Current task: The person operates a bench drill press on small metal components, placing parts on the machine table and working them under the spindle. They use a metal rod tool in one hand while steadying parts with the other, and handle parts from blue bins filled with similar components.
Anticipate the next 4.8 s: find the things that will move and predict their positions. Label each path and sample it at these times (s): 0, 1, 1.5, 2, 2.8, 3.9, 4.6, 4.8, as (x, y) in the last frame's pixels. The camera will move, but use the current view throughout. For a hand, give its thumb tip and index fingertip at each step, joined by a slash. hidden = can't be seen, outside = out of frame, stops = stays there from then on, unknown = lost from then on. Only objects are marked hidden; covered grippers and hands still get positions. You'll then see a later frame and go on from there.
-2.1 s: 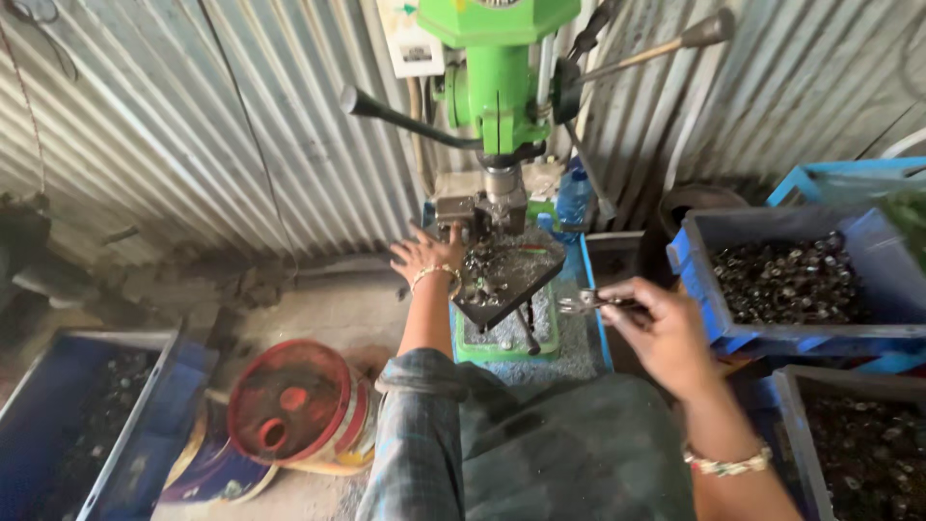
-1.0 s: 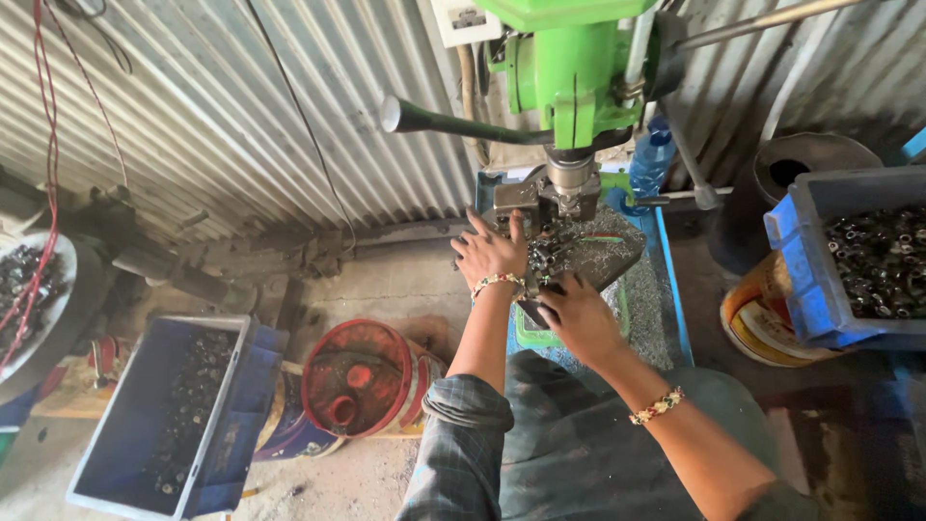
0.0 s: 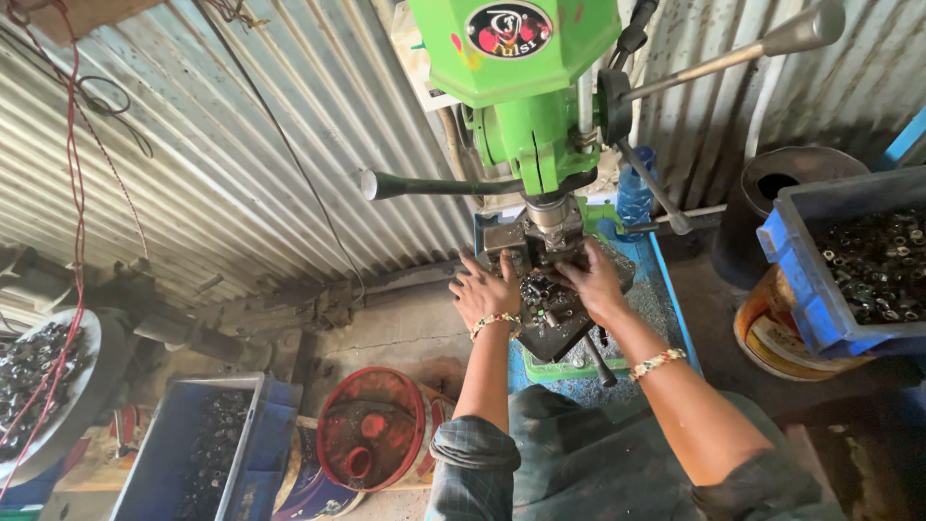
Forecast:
drill press feed handle: (702, 68) (692, 91) (702, 128) (706, 140) (705, 151) (704, 157) (711, 140) (721, 71)
small metal rod tool: (557, 276) (576, 278) stops
left hand: (507, 253)/(458, 256) (527, 228)/(504, 221) (533, 234)/(508, 227) (535, 235)/(511, 226) (532, 235)/(508, 226) (537, 235)/(511, 229) (535, 229)/(506, 211) (519, 218)/(483, 210)
right hand: (552, 259)/(554, 237) (843, 52)/(799, 105) (842, 146)/(796, 176) (837, 177)/(797, 197) (823, 193)/(787, 208) (818, 208)/(784, 226) (809, 247)/(796, 208) (689, 269)/(686, 268)

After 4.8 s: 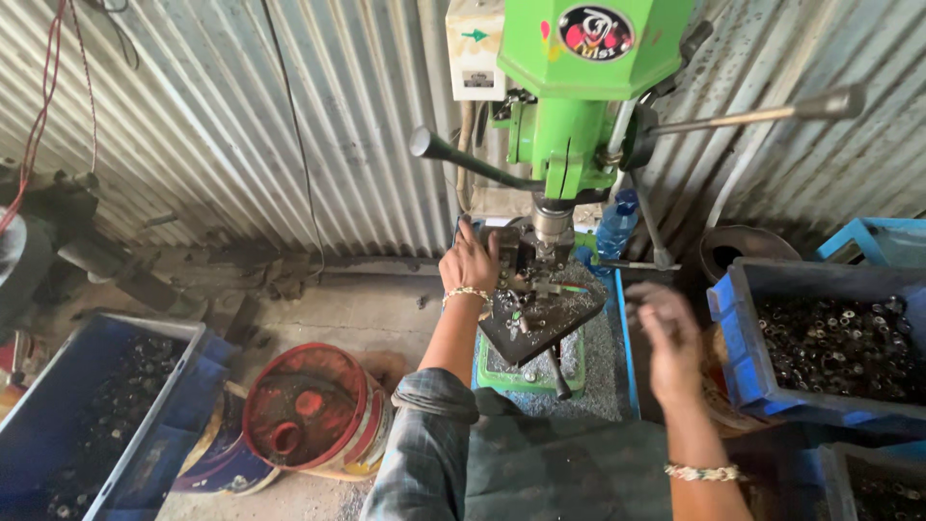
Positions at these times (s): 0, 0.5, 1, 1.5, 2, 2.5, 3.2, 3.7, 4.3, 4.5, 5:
drill press feed handle: (726, 120) (726, 120) (726, 120) (726, 120) (726, 120) (726, 120) (726, 120) (682, 181) (680, 192) stops
small metal rod tool: (547, 287) (545, 288) (603, 326) (524, 326) (563, 291) (543, 287) (538, 294) stops
left hand: (493, 229)/(459, 214) (468, 269)/(438, 266) (479, 265)/(430, 248) (480, 268)/(436, 249) (481, 267)/(436, 249) (482, 267)/(439, 246) (499, 262)/(475, 238) (493, 263)/(469, 236) stops
right hand: (642, 305)/(639, 304) (547, 285)/(555, 263) (603, 328)/(602, 320) (528, 343)/(527, 323) (560, 288)/(555, 292) (543, 265)/(538, 267) (834, 221)/(828, 194) (801, 209)/(736, 231) (771, 236)/(719, 244) (772, 238)/(718, 250) (768, 242)/(716, 256)

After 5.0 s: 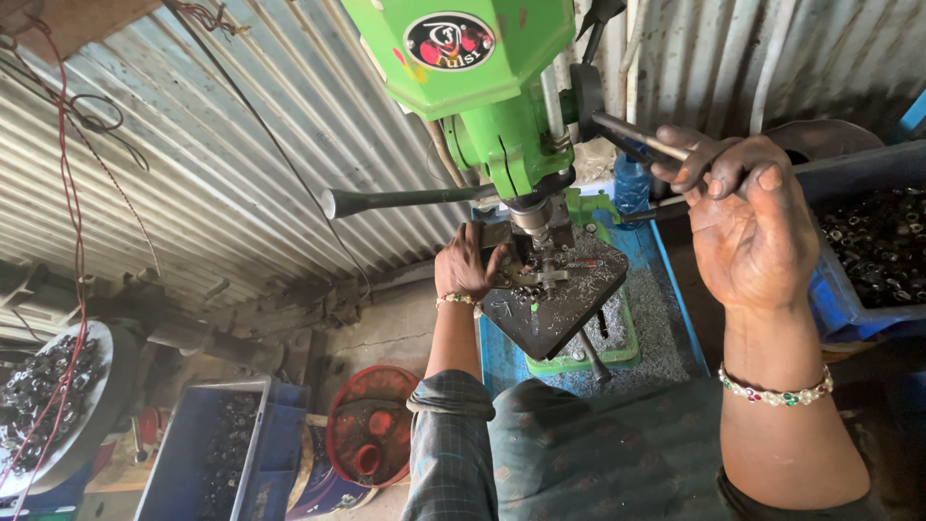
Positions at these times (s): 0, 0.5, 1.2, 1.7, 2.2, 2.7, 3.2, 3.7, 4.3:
drill press feed handle: (651, 142) (654, 151) (647, 148) (645, 146) (647, 166) (657, 59) stops
small metal rod tool: (551, 275) (551, 275) (551, 275) (551, 275) (551, 275) (628, 277) (553, 257) (580, 271) (568, 265)
left hand: (505, 244)/(479, 229) (505, 245)/(477, 229) (505, 239)/(477, 222) (504, 234)/(473, 218) (507, 229)/(477, 211) (479, 233)/(455, 233) (494, 245)/(445, 240) (496, 247)/(449, 246) (502, 245)/(454, 244)
right hand: (776, 169)/(722, 196) (778, 185)/(720, 212) (771, 190)/(719, 215) (769, 192)/(722, 218) (755, 213)/(719, 233) (617, 278)/(609, 263) (539, 252)/(543, 247) (576, 277)/(571, 266) (561, 268)/(559, 258)

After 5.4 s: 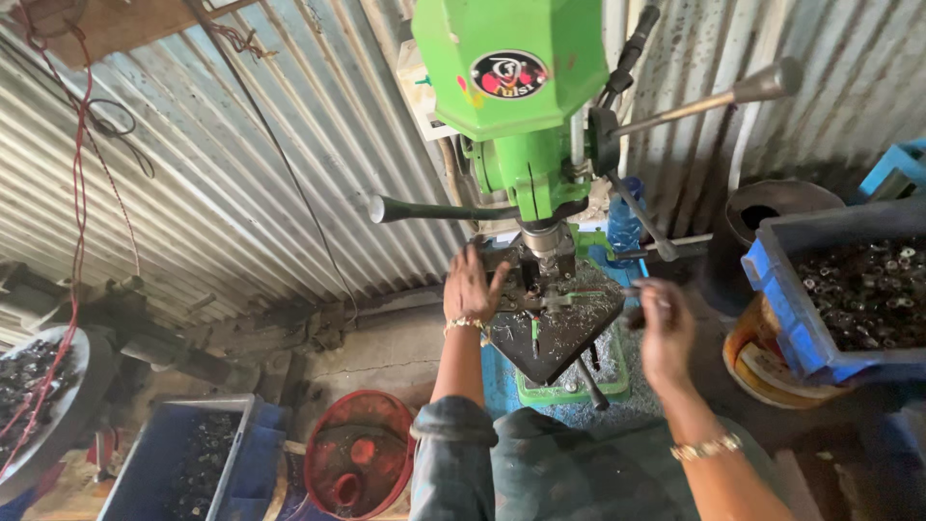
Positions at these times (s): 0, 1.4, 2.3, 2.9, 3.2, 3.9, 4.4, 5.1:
drill press feed handle: (677, 113) (663, 176) (659, 187) (661, 190) (662, 192) (664, 194) (686, 109) (686, 109)
left hand: (508, 261)/(470, 244) (508, 263)/(484, 255) (504, 263)/(482, 252) (505, 263)/(483, 253) (506, 263)/(483, 252) (508, 261)/(485, 253) (503, 263)/(471, 257) (501, 285)/(475, 296)
right hand: (649, 286)/(635, 282) (759, 190)/(727, 222) (744, 214)/(717, 235) (745, 224)/(719, 242) (747, 225)/(720, 252) (751, 230)/(728, 256) (710, 278)/(697, 240) (562, 300)/(558, 290)

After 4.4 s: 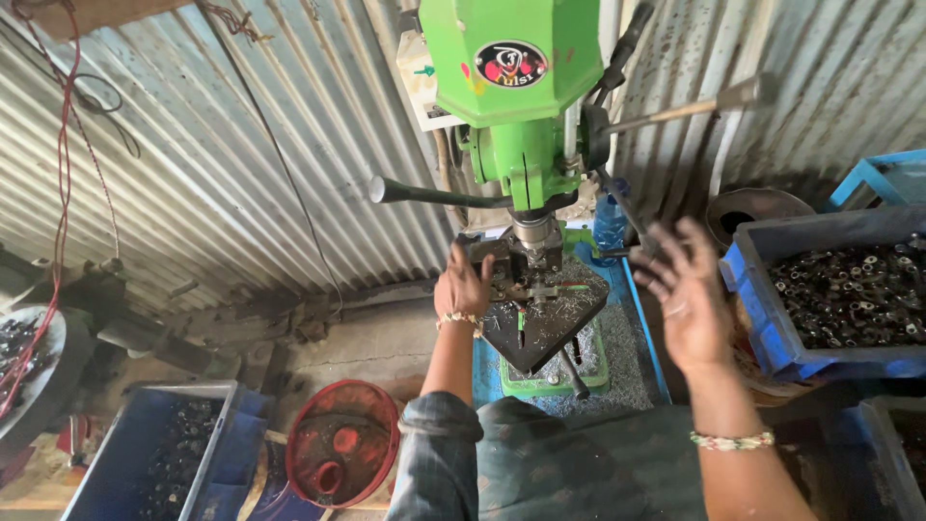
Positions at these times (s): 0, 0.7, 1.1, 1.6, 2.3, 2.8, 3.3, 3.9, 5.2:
small metal rod tool: (541, 292) (554, 291) (586, 320) (629, 310) hidden hidden hidden hidden (549, 282)
left hand: (491, 256)/(459, 249) (488, 277)/(462, 288) (490, 276)/(467, 290) (492, 278)/(468, 287) (486, 284)/(464, 294) (492, 278)/(469, 290) stops
right hand: (687, 274)/(676, 237) (547, 293)/(543, 284) (575, 326)/(577, 315) (623, 291)/(620, 279) (544, 306)/(545, 286) (542, 306)/(536, 275) (557, 301)/(537, 266) (552, 314)/(538, 280) (539, 282)/(543, 269)

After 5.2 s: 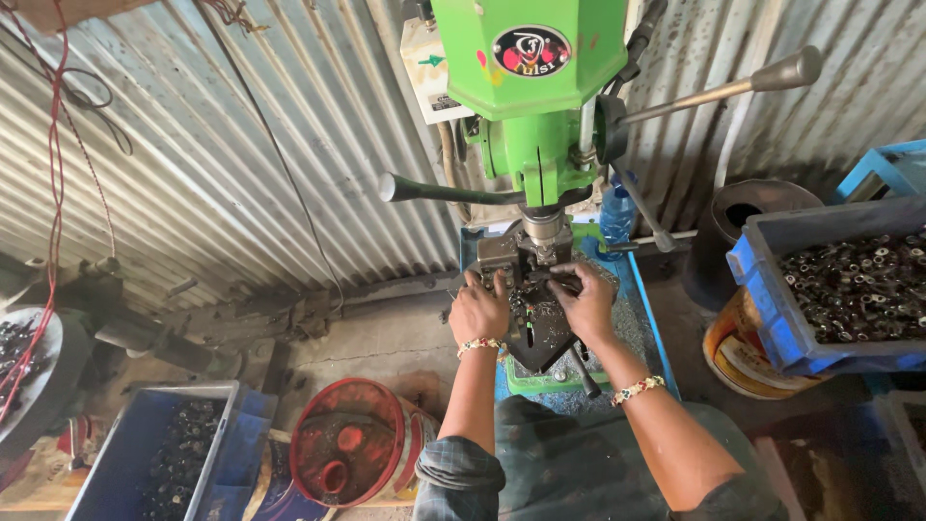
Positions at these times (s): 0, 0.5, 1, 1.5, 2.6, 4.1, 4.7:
drill press feed handle: (690, 101) (690, 101) (690, 101) (677, 138) (668, 170) (652, 166) (663, 189)
left hand: (499, 273)/(476, 282) (498, 273)/(473, 280) (507, 260)/(487, 234) (506, 264)/(481, 236) (504, 264)/(476, 239) (524, 235)/(496, 212) (505, 258)/(476, 238)
right hand: (546, 277)/(550, 264) (543, 268)/(553, 257) (791, 245)/(833, 240) (809, 124)/(775, 148) (781, 199)/(743, 227) (716, 226)/(679, 248) (753, 240)/(721, 247)

